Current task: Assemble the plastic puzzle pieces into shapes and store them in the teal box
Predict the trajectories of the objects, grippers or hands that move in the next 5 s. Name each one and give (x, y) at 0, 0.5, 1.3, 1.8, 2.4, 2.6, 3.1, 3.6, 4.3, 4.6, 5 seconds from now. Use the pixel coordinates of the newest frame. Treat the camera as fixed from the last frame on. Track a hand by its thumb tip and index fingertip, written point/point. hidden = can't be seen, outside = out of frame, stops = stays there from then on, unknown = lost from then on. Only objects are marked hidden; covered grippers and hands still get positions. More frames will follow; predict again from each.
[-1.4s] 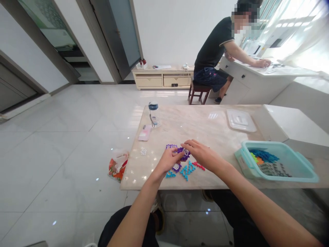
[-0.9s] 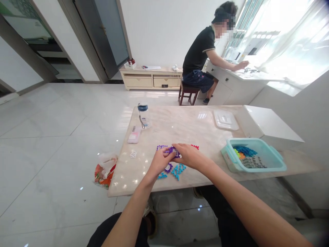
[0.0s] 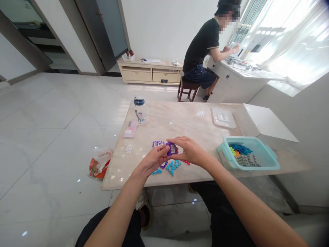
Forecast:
purple square puzzle piece stack: (172, 148) (173, 149) (170, 146) (170, 147) (167, 146) (167, 146) (167, 146) (167, 147) (166, 146) (167, 144) (165, 143)
left hand: (170, 146)/(174, 148) (173, 150)/(174, 149) (173, 147)/(176, 149) (172, 146)/(175, 147) (168, 144)/(172, 147) (168, 143)/(171, 147) (166, 144)/(170, 147) (167, 144)/(172, 148) (167, 145)/(171, 147) (169, 143)/(170, 143) (169, 143)/(166, 141)
right hand: (169, 158)/(165, 142) (169, 159)/(165, 145) (168, 158)/(165, 141) (169, 156)/(165, 143) (166, 156)/(163, 142) (165, 155)/(162, 141) (167, 153)/(162, 141) (166, 154)/(162, 142) (167, 153)/(163, 143) (167, 151)/(164, 141) (168, 148)/(165, 140)

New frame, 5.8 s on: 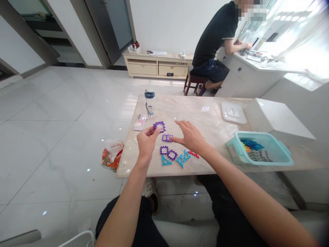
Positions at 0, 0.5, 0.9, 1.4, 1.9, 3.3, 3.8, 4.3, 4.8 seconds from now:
purple square puzzle piece stack: (160, 127) (155, 126) (154, 128) (171, 128) (176, 130) (170, 131) (178, 140) (179, 141) (156, 126)
purple square puzzle piece: (170, 138) (170, 138) (171, 135) (180, 130) hidden hidden hidden hidden hidden
left hand: (162, 128)/(159, 127) (157, 126)/(155, 127) (156, 127)/(154, 129) (172, 131)/(169, 127) (177, 132)/(176, 127) (176, 132)/(175, 131) (180, 139)/(182, 141) (181, 139)/(183, 141) (155, 121)/(156, 123)
right hand: (172, 137)/(173, 126) (172, 141)/(169, 135) (170, 137)/(171, 129) (180, 125)/(179, 128) (181, 125)/(180, 127) (181, 137)/(181, 124) (177, 149)/(174, 136) (178, 150)/(173, 137) (179, 142)/(177, 139)

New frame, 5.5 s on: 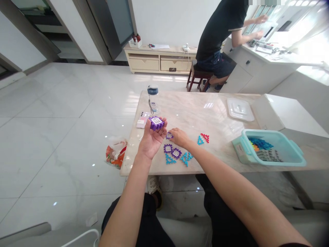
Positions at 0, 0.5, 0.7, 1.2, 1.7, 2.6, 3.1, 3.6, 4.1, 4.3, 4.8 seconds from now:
purple square puzzle piece stack: (157, 123) (160, 124) (166, 126) (174, 128) (173, 129) (188, 141) (186, 137) (188, 140) (188, 141) (188, 142) (169, 128)
purple square puzzle piece: (169, 135) (181, 127) (186, 124) (182, 144) (183, 147) hidden hidden hidden hidden hidden hidden
left hand: (149, 117)/(158, 117) (155, 118)/(163, 120) (163, 120)/(170, 123) (175, 126)/(176, 125) (171, 126)/(175, 125) (186, 135)/(188, 138) (189, 137)/(190, 137) (191, 138)/(192, 141) (194, 141)/(194, 141) (194, 141)/(195, 141) (175, 125)/(173, 127)
right hand: (170, 139)/(168, 134) (181, 132)/(181, 121) (186, 132)/(186, 117) (183, 152)/(176, 128) (187, 155)/(182, 128) (195, 142)/(184, 133) (186, 147)/(183, 129) (188, 148)/(182, 133) (187, 148)/(182, 134) (187, 149)/(182, 134) (188, 142)/(185, 134)

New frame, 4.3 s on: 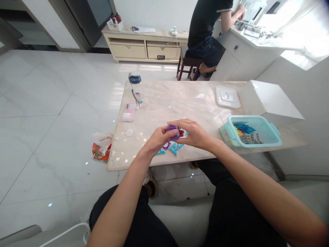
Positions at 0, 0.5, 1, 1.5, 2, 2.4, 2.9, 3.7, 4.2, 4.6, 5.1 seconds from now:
purple square puzzle piece stack: (174, 132) (154, 119) (153, 118) (157, 122) (167, 122) (176, 132) (178, 184) outside outside outside outside
purple square puzzle piece: (167, 145) (167, 145) (165, 143) (169, 131) (182, 125) hidden hidden hidden hidden hidden hidden
left hand: (179, 131)/(181, 131) (159, 115)/(159, 118) (155, 113)/(155, 115) (161, 117)/(161, 118) (176, 127)/(169, 120) (186, 140)/(181, 129) (189, 195)/(180, 177) outside outside outside unknown
right hand: (173, 139)/(167, 125) (175, 132)/(171, 125) (165, 148)/(167, 140) (171, 130)/(170, 129) (181, 122)/(180, 123) (179, 127)/(176, 129) (183, 172)/(179, 177) outside outside outside outside

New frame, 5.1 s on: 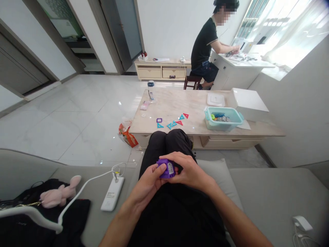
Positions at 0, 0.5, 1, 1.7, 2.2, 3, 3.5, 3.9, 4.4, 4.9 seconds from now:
purple square puzzle piece stack: (167, 169) (169, 174) (160, 157) (148, 104) (145, 109) (156, 109) (180, 99) (181, 102) (175, 104) (177, 107)
purple square puzzle piece: (159, 120) (159, 120) (159, 120) (159, 120) (159, 120) (166, 107) (189, 104) (187, 106) (182, 105) hidden
left hand: (166, 165)/(172, 169) (171, 170)/(175, 171) (161, 152)/(165, 154) (152, 101)/(151, 104) (147, 104)/(148, 109) (159, 104)/(158, 108) (186, 97)/(181, 99) (188, 104)/(181, 102) (182, 107)/(175, 101) (183, 107)/(178, 105)
right hand: (167, 178)/(159, 161) (169, 182)/(160, 165) (158, 167)/(149, 150) (165, 103)/(164, 101) (160, 121)/(159, 119) (167, 108)/(167, 109) (188, 104)/(188, 108) (187, 106)/(186, 108) (183, 108)/(183, 107) (183, 107)/(179, 107)

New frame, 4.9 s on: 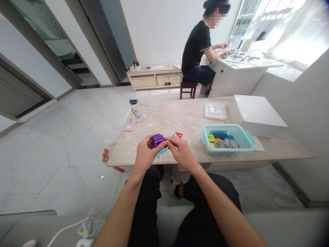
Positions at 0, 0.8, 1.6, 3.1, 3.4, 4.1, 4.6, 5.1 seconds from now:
purple square puzzle piece stack: (158, 141) (161, 150) (164, 154) stops
left hand: (166, 142)/(161, 136) (167, 146)/(169, 149) (170, 149)/(172, 152) (173, 152)/(173, 153) (173, 153)/(173, 153) (172, 152)/(173, 151) (173, 153)/(174, 153) (173, 154)/(174, 153)
right hand: (166, 142)/(161, 140) (163, 158)/(157, 142) (160, 163)/(159, 147) stops

